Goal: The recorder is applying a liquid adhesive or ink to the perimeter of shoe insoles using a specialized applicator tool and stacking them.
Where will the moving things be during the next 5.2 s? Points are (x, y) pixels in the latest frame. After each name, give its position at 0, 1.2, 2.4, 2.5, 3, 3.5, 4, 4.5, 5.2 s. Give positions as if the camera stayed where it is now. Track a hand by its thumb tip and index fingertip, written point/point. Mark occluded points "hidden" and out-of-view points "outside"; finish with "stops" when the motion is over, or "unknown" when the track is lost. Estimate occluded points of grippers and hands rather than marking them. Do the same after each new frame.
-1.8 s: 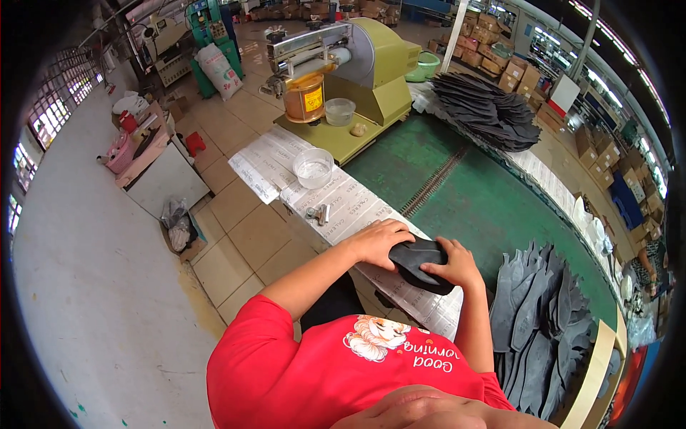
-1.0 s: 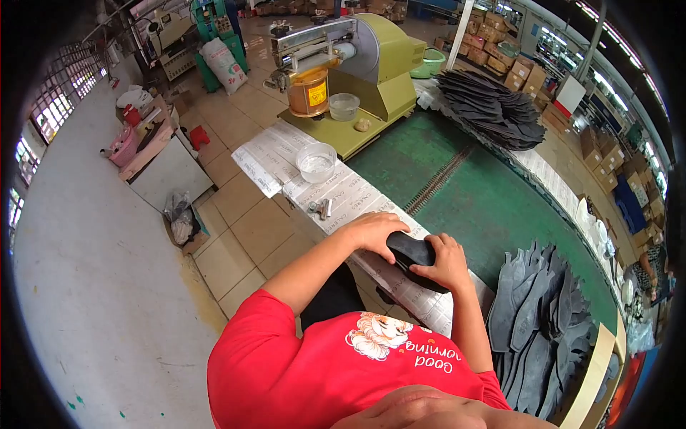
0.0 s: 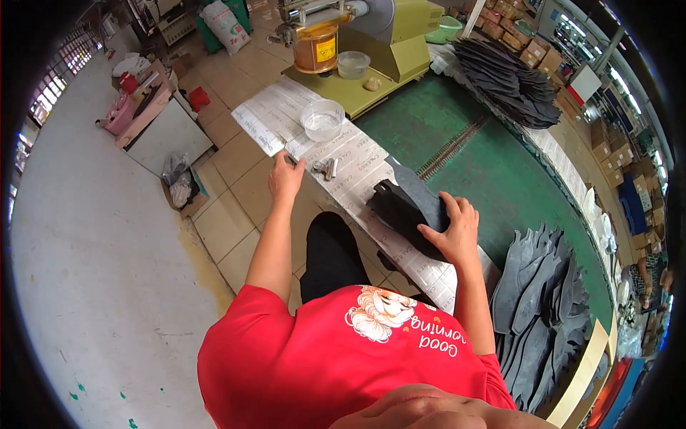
small metal roller applicator: (326, 167) (328, 114) (316, 129) (340, 137) (429, 194) (436, 213) (421, 168) (393, 178) (389, 179)
black insole: (420, 197) (457, 250) (431, 241) (430, 239) (428, 251) (432, 262) (437, 262) (536, 288) hidden
black insole: hidden hidden hidden hidden hidden hidden hidden (432, 224) (412, 211)
left hand: (303, 160)/(287, 153) (327, 119)/(325, 103) (306, 121)/(302, 120) (326, 128)/(329, 127) (425, 192)/(426, 174) (430, 208)/(432, 187) (418, 167)/(416, 152) (378, 170)/(378, 156) (381, 174)/(378, 161)
right hand: (423, 228)/(445, 196) (467, 255)/(465, 244) (435, 263)/(436, 236) (434, 258)/(436, 232) (431, 265)/(433, 237) (436, 278)/(436, 248) (442, 289)/(442, 259) (536, 302)/(546, 282) (414, 229)/(429, 207)

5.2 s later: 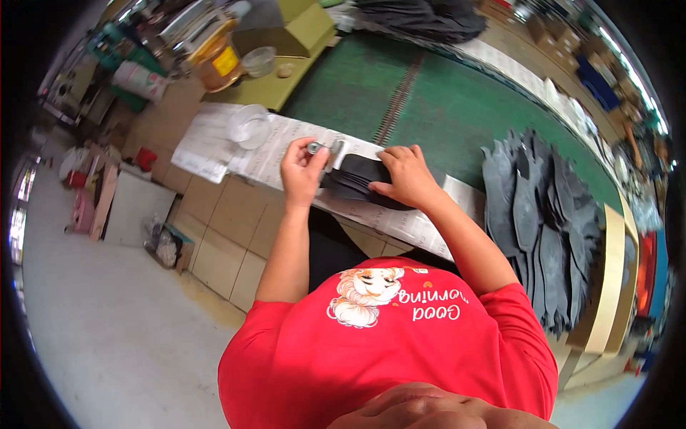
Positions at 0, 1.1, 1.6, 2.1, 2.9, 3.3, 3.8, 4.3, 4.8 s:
small metal roller applicator: (328, 151) (338, 132) (314, 137) (316, 145) (338, 151) (365, 153) (317, 146) (329, 146) (344, 155)
black insole: (370, 171) (400, 160) (457, 139) (528, 159) hidden hidden hidden hidden hidden
black insole: hidden hidden (384, 178) (384, 178) (378, 166) (399, 174) (496, 188) (516, 215) (516, 215)
left hand: (322, 150)/(314, 140) (337, 132)/(324, 124) (310, 133)/(301, 130) (311, 141)/(303, 137) (335, 149)/(322, 142) (359, 151)/(347, 140) (312, 141)/(303, 136) (326, 143)/(316, 137) (342, 154)/(330, 146)
right hand: (379, 186)/(384, 160) (394, 172)/(399, 147) (460, 153)/(473, 135) (507, 152)/(525, 145) (376, 179)/(382, 153) (394, 186)/(398, 159) (491, 202)/(504, 184) (383, 194)/(391, 158) (380, 185)/(386, 156)

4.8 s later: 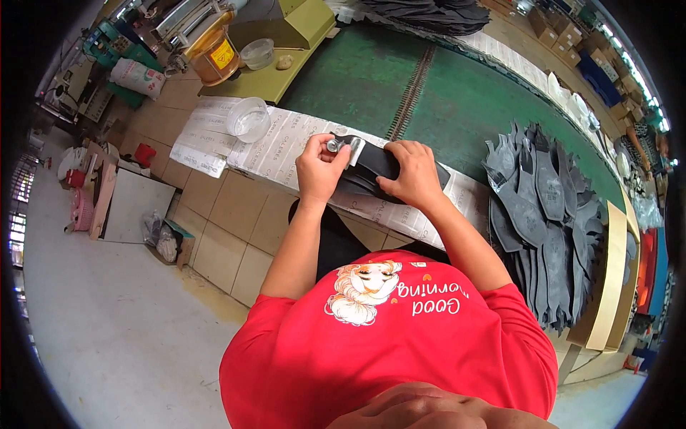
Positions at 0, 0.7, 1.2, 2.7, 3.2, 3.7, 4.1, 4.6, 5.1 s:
small metal roller applicator: (346, 148) (352, 137) (327, 143) (371, 150) (312, 142) (316, 145) (325, 153) (310, 141) (306, 139)
black insole: (384, 163) (413, 174) (524, 189) (525, 199) hidden hidden hidden hidden hidden
black insole: hidden hidden (388, 175) (401, 174) (519, 143) (532, 150) hidden hidden hidden
left hand: (344, 147)/(332, 138) (350, 136)/(337, 129) (321, 138)/(313, 133) (365, 148)/(354, 136) (309, 137)/(299, 132) (312, 142)/(302, 135) (323, 150)/(312, 143) (313, 141)/(298, 136) (308, 138)/(294, 133)
right hand: (383, 178)/(389, 149) (418, 194)/(426, 164) (517, 198)/(531, 183) (402, 186)/(406, 159) (513, 152)/(529, 145) (512, 141)/(530, 132) (370, 191)/(376, 166) (376, 185)/(380, 158) (378, 186)/(385, 159)

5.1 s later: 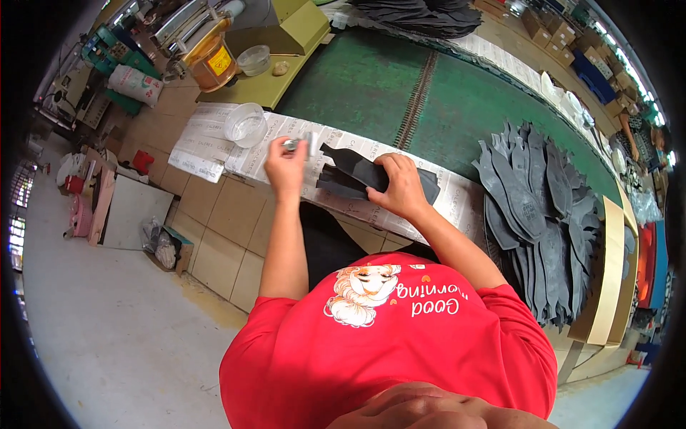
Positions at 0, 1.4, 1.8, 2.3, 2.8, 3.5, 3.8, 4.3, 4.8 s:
small metal roller applicator: (301, 144) (349, 160) (328, 138) (289, 146) (293, 154) (328, 165) (313, 158) (329, 155) (301, 141)
black insole: (370, 174) (543, 180) (543, 180) (543, 180) hidden hidden hidden hidden hidden
black insole: hidden (373, 169) (372, 167) (416, 131) (532, 148) hidden hidden hidden hidden
black insole: hidden hidden hidden (377, 183) (377, 183) (369, 173) stops
left hand: (303, 143)/(289, 138) (347, 158)/(335, 148) (332, 142)/(317, 132) (282, 144)/(272, 141) (288, 151)/(280, 147) (328, 164)/(314, 158) (313, 158)/(299, 152) (328, 155)/(313, 146) (307, 143)/(291, 137)
right hand: (373, 187)/(378, 161) (365, 179)/(374, 159) (365, 179)/(375, 156) (410, 144)/(426, 127) (518, 142)/(536, 139) (366, 191)/(372, 167) (364, 188)/(371, 167) (366, 179)/(375, 157) (364, 185)/(371, 161)

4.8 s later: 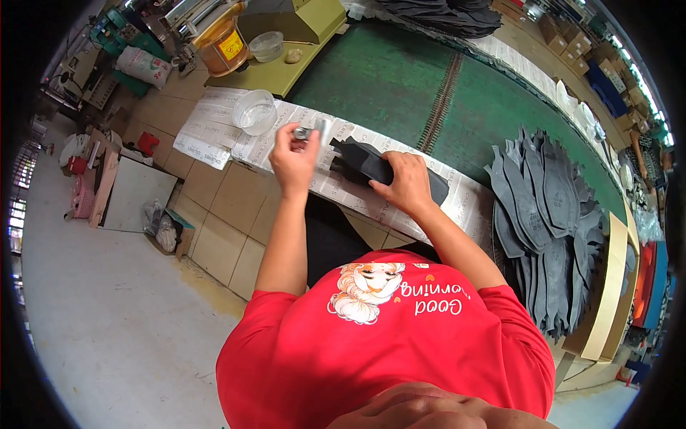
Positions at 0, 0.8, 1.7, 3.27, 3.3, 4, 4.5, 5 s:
small metal roller applicator: (315, 132) (278, 144) (276, 148) (276, 148) (276, 148) (276, 148) (272, 151) (228, 106)
small stack of black insoles: (372, 177) (372, 177) (381, 184) (398, 178) (398, 179) (379, 178) stops
black insole: (382, 167) (538, 148) hidden hidden hidden hidden hidden hidden
left hand: (320, 134)/(303, 126) (270, 138)/(264, 138) (361, 159)/(352, 136) (374, 192)/(383, 159) (372, 193)/(382, 158) (287, 148)/(261, 133) (267, 145)/(260, 148) (237, 104)/(221, 98)
right hand: (375, 182)/(385, 158) (524, 153)/(542, 148) (389, 203)/(395, 168) (402, 205)/(409, 159) (401, 204)/(410, 161) (379, 196)/(389, 151) (379, 181)/(390, 149) (379, 179)/(388, 154)

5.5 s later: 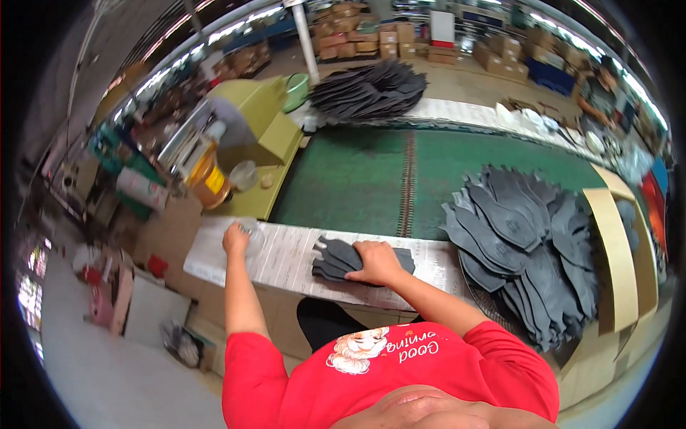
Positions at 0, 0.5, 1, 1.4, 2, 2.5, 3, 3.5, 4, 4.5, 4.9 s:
small metal roller applicator: (245, 228) (239, 219) (274, 213) (337, 224) (330, 223) (308, 231) (319, 243) (303, 236) (306, 242) (283, 246) (293, 250)
black insole: (356, 255) (360, 248) (364, 225) (364, 235) (370, 238) (462, 221) (476, 230) (476, 230) (476, 230) (476, 230) hidden
black insole: hidden hidden hidden hidden hidden (370, 258) (359, 254) (356, 259) (358, 257) (369, 230) hidden
left hand: (244, 232)/(239, 223) (237, 218)/(226, 210) (261, 214)/(260, 212) (335, 226)/(325, 217) (328, 225)/(316, 218) (306, 231)/(297, 226) (322, 245)/(312, 238) (309, 240)/(297, 234) (310, 246)/(297, 239) (279, 248)/(270, 245) (289, 250)/(280, 246)
right hand: (350, 274)/(357, 249) (344, 262)/(349, 239) (352, 240)/(361, 218) (357, 246)/(362, 222) (369, 251)/(370, 228) (435, 229)/(445, 199) (355, 268)/(359, 248) (357, 270)/(357, 248) (357, 269)/(359, 247) (372, 245)/(381, 222) (438, 207)/(455, 182)

